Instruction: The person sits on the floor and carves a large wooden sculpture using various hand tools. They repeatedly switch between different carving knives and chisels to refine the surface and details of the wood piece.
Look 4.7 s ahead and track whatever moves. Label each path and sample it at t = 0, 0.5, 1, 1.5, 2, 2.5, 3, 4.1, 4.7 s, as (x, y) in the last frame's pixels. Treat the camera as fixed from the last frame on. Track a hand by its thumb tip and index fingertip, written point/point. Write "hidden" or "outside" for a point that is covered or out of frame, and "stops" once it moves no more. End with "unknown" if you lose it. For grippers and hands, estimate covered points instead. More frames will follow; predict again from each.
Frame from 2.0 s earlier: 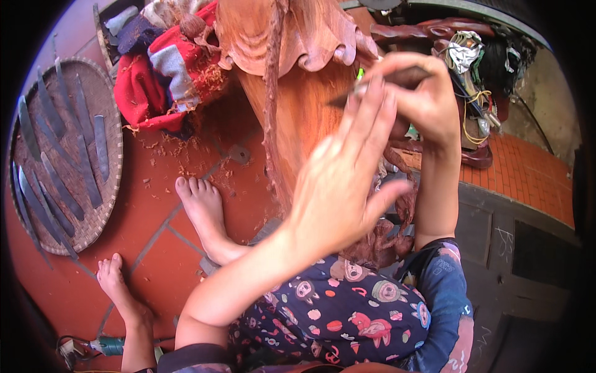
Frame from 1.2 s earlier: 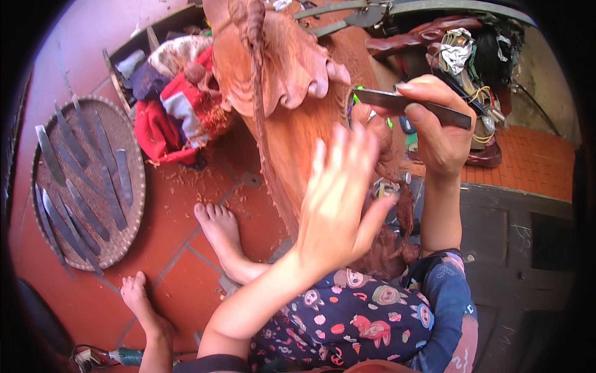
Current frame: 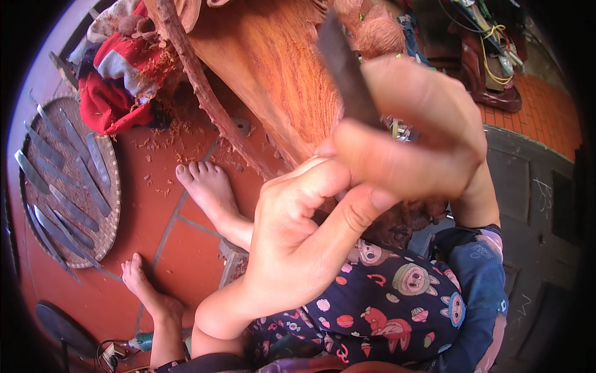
flat steel scraper blade: (352, 82) (335, 60) (354, 44) (355, 81) (346, 54) (370, 61) (314, 53) hidden (471, 58)
left hand: (375, 186)/(380, 183) (299, 39)/(361, 37) (312, 11)/(368, 31) (321, 27)/(365, 34) (304, 16)/(354, 14) (326, 18)/(368, 22) (259, 36)/(306, 8) (382, 261)/(373, 241) (318, 236)/(313, 222)
right hand: (335, 160)/(335, 130) (329, 55)/(302, 20) (325, 44)/(295, 7) (326, 59)/(293, 22) (327, 47)/(298, 11) (340, 47)/(310, 14) (312, 48)/(282, 15) (394, 265)/(385, 245) (559, 104)/(445, 31)

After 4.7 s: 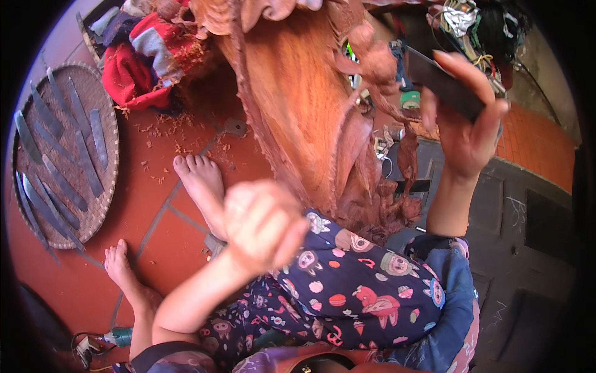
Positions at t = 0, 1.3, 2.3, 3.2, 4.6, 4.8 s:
flat steel scraper blade: (445, 86) (377, 87) (312, 96) (328, 93) (314, 108) (323, 136)
left hand: (311, 225)/(307, 212) (174, 97)/(135, 61) (290, 106)/(292, 59) (281, 106)/(273, 65) (284, 117)/(274, 86) (287, 120)/(278, 91)
right hand: (512, 116)/(429, 65) (364, 115)/(345, 97) (320, 127)/(352, 105) (311, 116)/(305, 113) (317, 126)/(308, 117) (328, 143)/(321, 136)

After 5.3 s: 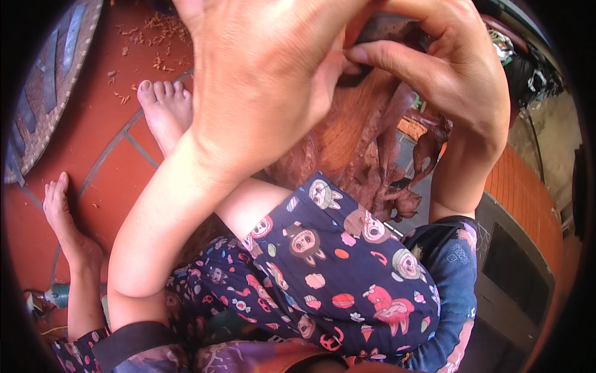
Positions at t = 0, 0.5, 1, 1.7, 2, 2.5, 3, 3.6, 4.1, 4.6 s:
flat steel scraper blade: (372, 39) (366, 70) (379, 67) (374, 96) (396, 88) (432, 77) (411, 55) (414, 48) (393, 80) (439, 79)
left hand: (318, 51)/(351, 8) (302, 38)/outside (299, 67)/(330, 33) (310, 50)/(341, 21) (402, 148)/(452, 58) (424, 278)/(456, 167) (433, 232)/(415, 86) (445, 239)/(418, 72) (438, 250)/(412, 76) (412, 281)/(468, 196)
right hand: (364, 68)/(362, 55) (366, 89)/(364, 77) (365, 79)/(358, 62) (360, 73)/(351, 61) (434, 85)/(422, 41) (400, 79)/(393, 54) (390, 61)/(374, 54) (382, 60)/(373, 52) (374, 70)/(364, 69) (411, 79)/(414, 57)

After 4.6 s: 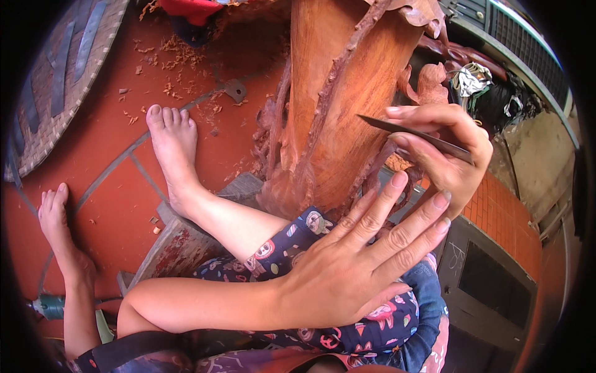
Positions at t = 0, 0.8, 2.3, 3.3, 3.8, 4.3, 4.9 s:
flat steel scraper blade: (416, 137) (384, 144) (387, 146) (377, 138) (363, 163) (385, 116) (391, 116)
left hand: (391, 292)/(434, 225) (413, 253)/(395, 137) (404, 292)/(373, 161) (413, 285)/(385, 147) (405, 290)/(381, 156) (413, 285)/(389, 133) (407, 287)/(381, 138)
right hand: (394, 135)/(399, 119) (362, 133)/(363, 124) (351, 145)/(353, 137) (352, 143)/(355, 133) (350, 147)/(351, 139) (357, 121)/(364, 111) (355, 116)/(370, 107)

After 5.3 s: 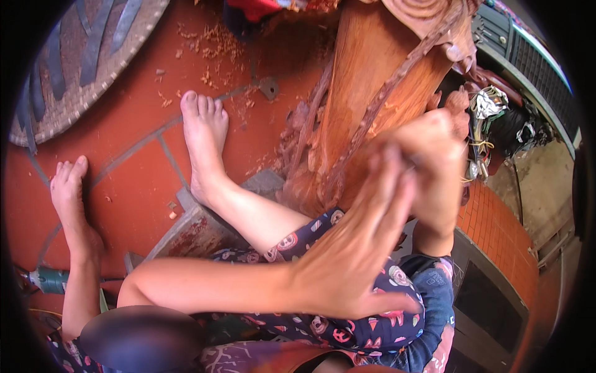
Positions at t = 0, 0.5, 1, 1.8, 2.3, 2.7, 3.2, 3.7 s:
flat steel scraper blade: (408, 159) (422, 125) (463, 175) (397, 155) (406, 167) (404, 150) (431, 155) (438, 113)
left hand: (423, 303)/(410, 153) (423, 285)/(411, 138) (407, 315)/(453, 225) (407, 273)/(405, 168) (412, 281)/(410, 162) (410, 274)/(404, 159) (418, 274)/(426, 160) (430, 261)/(439, 139)
right hand: (382, 147)/(382, 144) (384, 126)/(396, 116) (455, 164)/(456, 139) (384, 161)/(386, 151) (382, 160)/(378, 151) (385, 148)/(384, 141) (394, 154)/(395, 139) (409, 119)/(411, 106)

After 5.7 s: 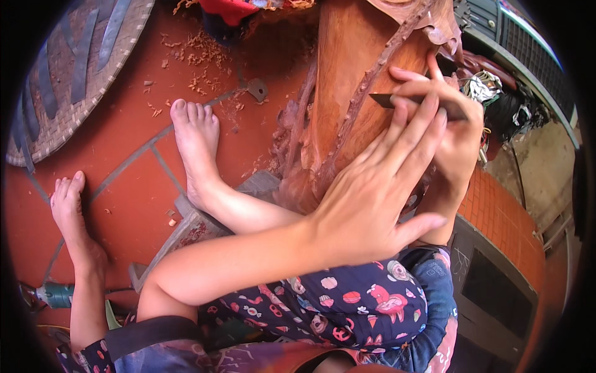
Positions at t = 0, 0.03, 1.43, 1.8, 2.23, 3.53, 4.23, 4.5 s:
flat steel scraper blade: (417, 105) (421, 116) (393, 124) (405, 99) (412, 106) (423, 105) (434, 128) (392, 135)
left hand: (426, 235)/(424, 124) (425, 237)/(426, 127) (418, 239)/(392, 110) (426, 245)/(395, 101) (425, 244)/(410, 104) (430, 233)/(423, 100) (392, 258)/(419, 176) (392, 251)/(401, 154)
right hand: (393, 113)/(389, 108) (395, 113)/(391, 109) (374, 113)/(374, 107) (378, 97)/(379, 91) (381, 97)/(379, 90) (402, 96)/(393, 88) (404, 125)/(405, 108) (373, 129)/(373, 127)

